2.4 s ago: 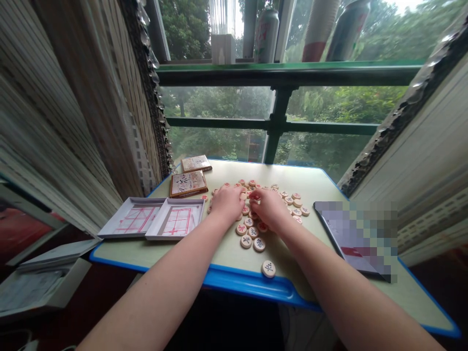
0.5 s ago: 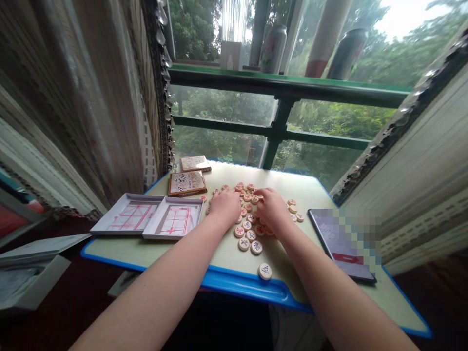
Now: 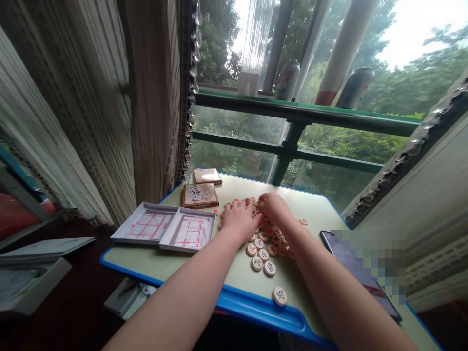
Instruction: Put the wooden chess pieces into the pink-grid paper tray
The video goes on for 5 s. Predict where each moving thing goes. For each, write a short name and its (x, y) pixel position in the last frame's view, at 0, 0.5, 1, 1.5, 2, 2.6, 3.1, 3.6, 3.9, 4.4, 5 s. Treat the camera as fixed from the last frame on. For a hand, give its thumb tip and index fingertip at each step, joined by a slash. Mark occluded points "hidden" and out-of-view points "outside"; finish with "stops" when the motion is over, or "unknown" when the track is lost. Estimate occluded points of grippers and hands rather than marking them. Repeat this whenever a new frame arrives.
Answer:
left hand: (261, 212)/(252, 203) (260, 214)/(250, 206) (258, 220)/(245, 206) (255, 213)/(244, 204) (237, 211)/(241, 206) (242, 213)/(240, 214) (243, 216)/(240, 213) (236, 216)/(242, 210) (236, 212)/(238, 205) (228, 208)/(235, 204) (222, 202)/(226, 197)
right hand: (263, 202)/(259, 202) (257, 203)/(254, 201) (257, 205)/(256, 208) (262, 206)/(257, 204) (246, 214)/(243, 213) (248, 210)/(243, 208) (245, 213)/(244, 211) (251, 213)/(243, 212) (247, 213)/(242, 210) (239, 235)/(242, 235) (232, 234)/(229, 233)

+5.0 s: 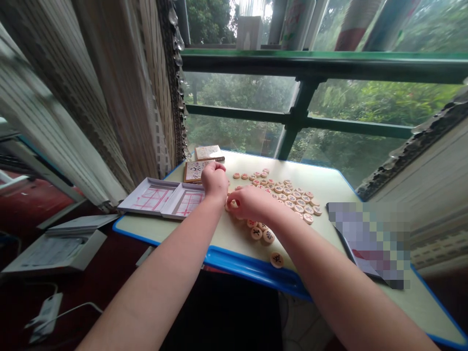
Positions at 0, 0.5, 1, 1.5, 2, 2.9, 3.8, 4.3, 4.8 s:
left hand: (221, 176)/(225, 171) (227, 182)/(233, 179) (228, 182)/(234, 178) (226, 178)/(233, 175) (227, 178)/(233, 175) (226, 174)/(233, 171) (242, 175)/(243, 174) (244, 176)/(249, 165) (246, 174)/(248, 169)
right hand: (232, 206)/(230, 205) (238, 189)/(240, 194) (230, 206)/(231, 206) (235, 193)/(230, 195) (241, 192)/(236, 189) (242, 186)/(242, 184) (246, 174)/(247, 172) (250, 170)/(256, 168) (250, 170)/(253, 170)

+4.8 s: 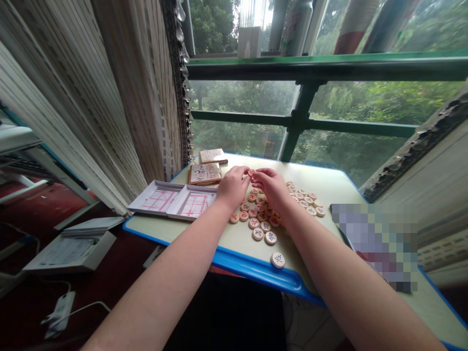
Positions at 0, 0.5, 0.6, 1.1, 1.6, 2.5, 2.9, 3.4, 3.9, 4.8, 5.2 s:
pink-grid paper tray: (193, 204) (193, 204) (193, 204) (193, 204) (195, 201) (219, 228) (206, 240) stops
round wooden chess piece with red character: (251, 173) (251, 171) (251, 171) (253, 169) (248, 174) (235, 188) (237, 205) (234, 213) (233, 209) (234, 208) (235, 215)
left hand: (248, 176)/(250, 171) (248, 173)/(249, 167) (248, 173)/(250, 168) (247, 174)/(252, 167) (211, 198)/(213, 192) (244, 248)/(235, 241) (218, 167)/(221, 177) (231, 194)/(225, 199) (230, 208)/(232, 206) (225, 210)/(231, 207) (230, 212)/(228, 210)
right hand: (252, 172)/(255, 171) (250, 173)/(251, 170) (251, 173)/(251, 171) (250, 172)/(253, 170) (245, 173)/(251, 175) (234, 189)/(236, 189) (236, 209)/(237, 206) (233, 215)/(237, 209) (232, 215)/(230, 208) (233, 214)/(230, 206) (246, 187)/(244, 185)

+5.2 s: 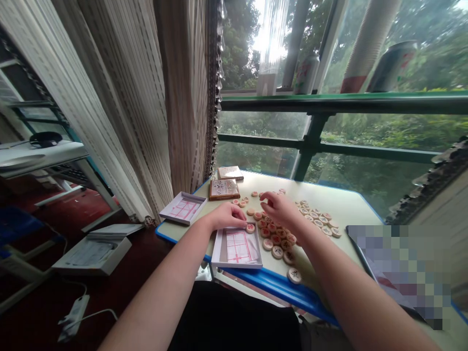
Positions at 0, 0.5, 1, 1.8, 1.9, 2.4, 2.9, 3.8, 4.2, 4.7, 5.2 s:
left hand: (248, 226)/(245, 224) (251, 215)/(245, 221) (237, 201)/(238, 199) (235, 202)/(236, 202) stops
right hand: (263, 204)/(260, 201) (264, 209)/(265, 210) (257, 216)/(261, 217) (259, 215)/(259, 214) (258, 213)/(260, 213) (259, 212)/(261, 212) (259, 209)/(256, 210) (259, 209)/(258, 209) (259, 212)/(257, 209) (258, 211)/(259, 205) (258, 211)/(259, 203)

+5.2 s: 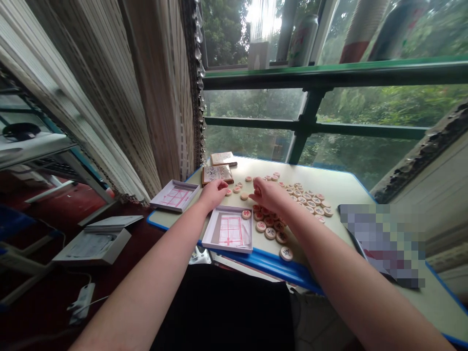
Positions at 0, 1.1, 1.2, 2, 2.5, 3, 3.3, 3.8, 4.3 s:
left hand: (228, 190)/(228, 188) (233, 189)/(231, 190) (236, 192)/(233, 193) (239, 207)/(234, 207) (234, 206)/(235, 207) stops
right hand: (251, 195)/(252, 188) (249, 197)/(245, 193) (248, 197)/(245, 195) (251, 198)/(246, 190) (244, 209)/(242, 202) (245, 213)/(242, 208) stops

